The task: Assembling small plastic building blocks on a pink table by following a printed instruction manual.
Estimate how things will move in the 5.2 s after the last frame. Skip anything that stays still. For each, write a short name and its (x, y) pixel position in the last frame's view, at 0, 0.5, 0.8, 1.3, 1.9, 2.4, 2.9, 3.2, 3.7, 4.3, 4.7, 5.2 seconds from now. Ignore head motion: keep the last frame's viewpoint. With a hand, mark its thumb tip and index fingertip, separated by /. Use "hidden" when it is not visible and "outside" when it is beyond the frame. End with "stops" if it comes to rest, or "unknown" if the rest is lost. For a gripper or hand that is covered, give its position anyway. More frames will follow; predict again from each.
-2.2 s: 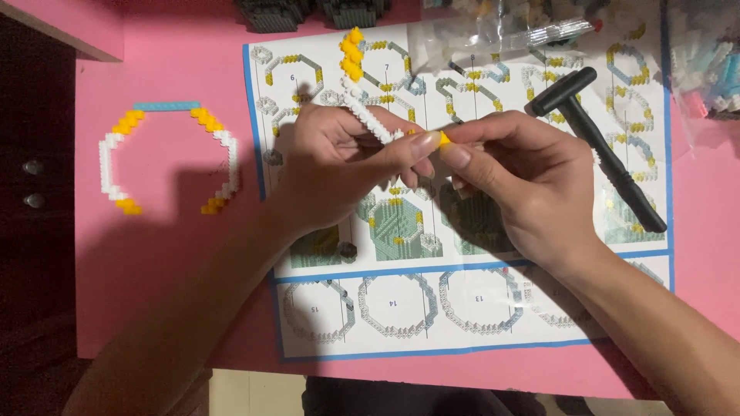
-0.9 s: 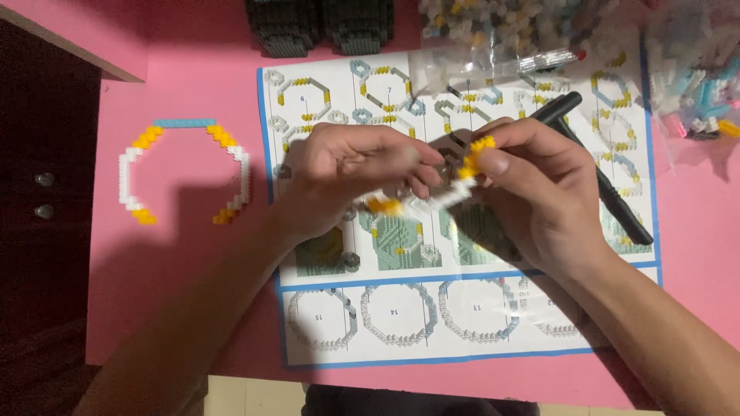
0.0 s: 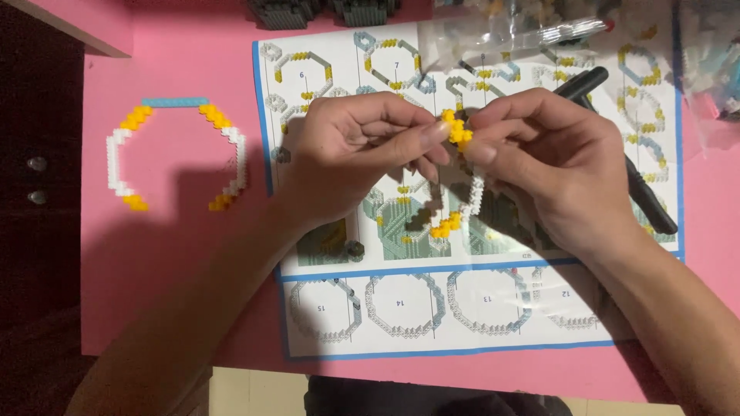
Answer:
curved white and yellow block strip: (475, 194) (496, 220) (491, 230) (486, 226) (488, 230) (488, 231) (492, 228) (497, 212) (494, 206) (501, 214) (497, 215) (495, 219)
left hand: (438, 140)/(443, 139) (413, 101)/(433, 125) (411, 95)/(429, 119) (411, 94)/(427, 120) (410, 95)/(425, 118) (409, 95)/(424, 119) (402, 86)/(424, 113) (366, 57)/(403, 90) (371, 59)/(406, 94) stops
right hand: (479, 145)/(479, 124) (496, 195)/(498, 175) (488, 215)/(499, 168) (475, 240)/(497, 173) (468, 216)/(484, 177) (469, 222)/(478, 179) (472, 214)/(480, 180) (476, 198)/(481, 169) (467, 196)/(484, 162) (472, 188)/(477, 157) (463, 195)/(483, 164) (559, 181)/(529, 197)

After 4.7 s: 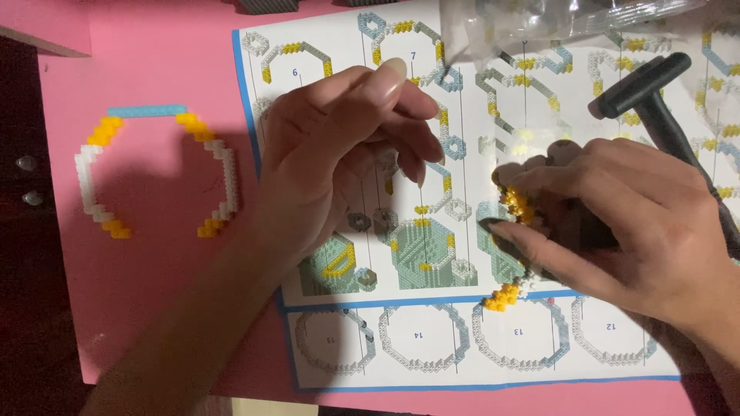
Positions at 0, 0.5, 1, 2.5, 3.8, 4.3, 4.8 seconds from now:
left hand: (390, 83)/(432, 120) (388, 87)/(430, 120) (390, 85)/(433, 121) (397, 85)/(435, 125) (478, 264)/(464, 238) (102, 268)/(136, 231) (438, 244)/(434, 163)
right hand: (496, 229)/(522, 191) (618, 214)/(570, 218) (598, 226)/(540, 225) (616, 214)/(553, 217) (536, 234)/(497, 202) (569, 231)/(533, 198) (517, 256)/(520, 188)

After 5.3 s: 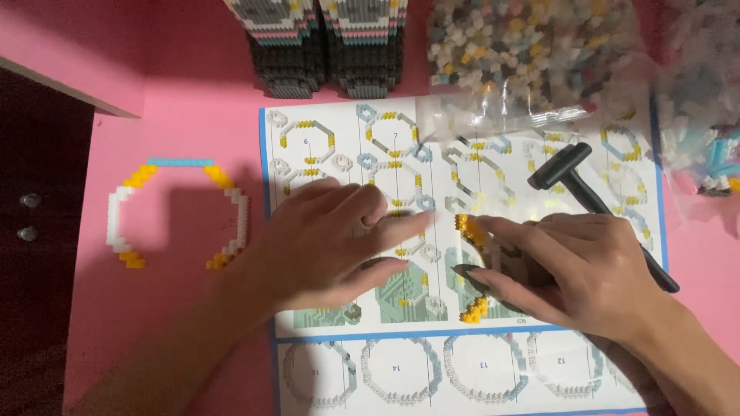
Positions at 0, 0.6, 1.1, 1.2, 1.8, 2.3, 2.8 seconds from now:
curved white and yellow block strip: (489, 273) (490, 271) (497, 278) (496, 279) (497, 286) stops
left hand: (405, 261)/(416, 217) (406, 277)/(403, 252) (403, 275)/(405, 250) (403, 276)/(405, 249) (401, 273)/(403, 243) (402, 271)/(394, 252) (403, 282)/(402, 250)
right hand: (477, 272)/(484, 230) (489, 269)/(479, 226) (487, 296)/(526, 283) (486, 307)/(531, 289) (478, 339)/(488, 207) (569, 284)/(615, 120) (494, 308)/(539, 188)

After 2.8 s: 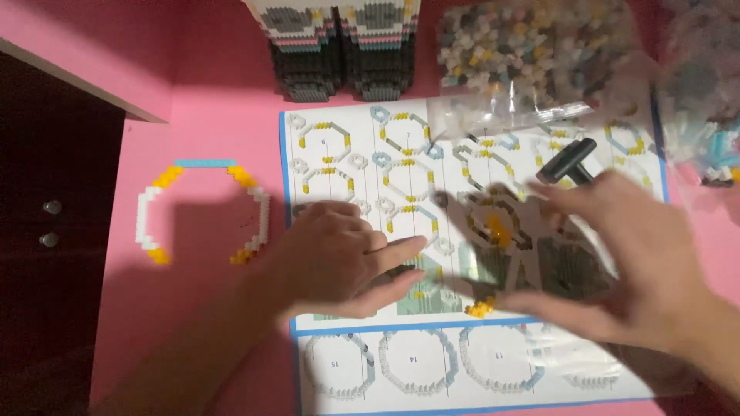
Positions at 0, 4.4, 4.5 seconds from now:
left hand: (421, 273)/(420, 243) (487, 345)/(468, 311) (485, 340)/(477, 305)
right hand: (513, 295)/(553, 177) (729, 338)/(732, 295) unknown

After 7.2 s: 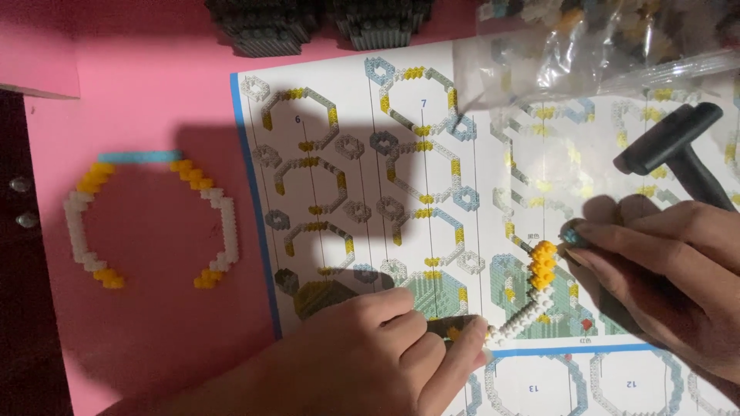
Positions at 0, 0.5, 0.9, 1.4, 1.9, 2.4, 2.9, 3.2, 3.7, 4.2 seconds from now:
small light blue block: (570, 237) (579, 215) (585, 219) (580, 210) stops
tiny light blue block: hidden hidden hidden hidden hidden hidden hidden hidden (528, 388) outside
left hand: (464, 343)/(475, 324) (492, 342)/(467, 313) (497, 362)/(469, 345) (489, 360)/(460, 340) (486, 377)/(439, 353) outside/(461, 359) (499, 381)/(488, 351) outside/(563, 402) outside/(538, 387) outside/(515, 406)
right hand: (573, 245)/(595, 220) (594, 246)/(607, 215) (651, 269)/(658, 244) outside (727, 59)/(707, 59) (690, 63)/outside (660, 230)/(692, 223) (536, 415)/(531, 393) (547, 406)/(520, 383) outside

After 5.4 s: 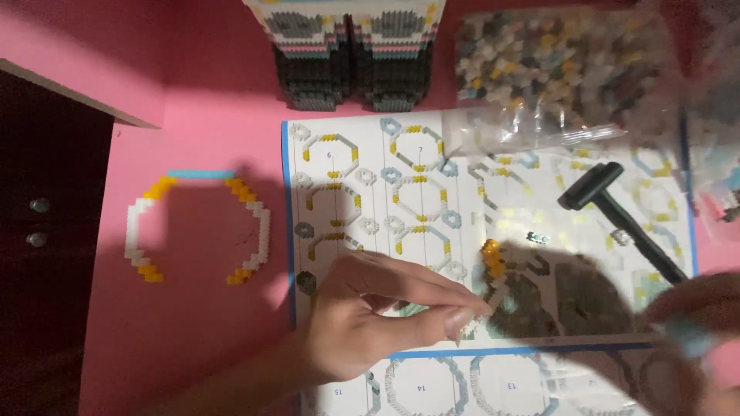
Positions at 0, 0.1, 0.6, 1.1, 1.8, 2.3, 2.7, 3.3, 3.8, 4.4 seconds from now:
tiny light blue block: hidden hidden (477, 317) (475, 317) (473, 318) (473, 321) (473, 324) (474, 318) (480, 337) (480, 340)
longer light blue block: hidden (570, 376) (531, 339) (513, 329) (535, 361) (515, 347) (545, 335) (520, 332) (498, 344) (497, 354)
left hand: (466, 319)/(473, 306) (471, 325)/(475, 307) (481, 327)/(483, 303) (480, 321)/(478, 305) (472, 335)/(483, 313) (484, 346)/(484, 326) (473, 342)/(484, 316) (467, 339)/(482, 313) (478, 357)/(487, 331) (487, 357)/(485, 335)

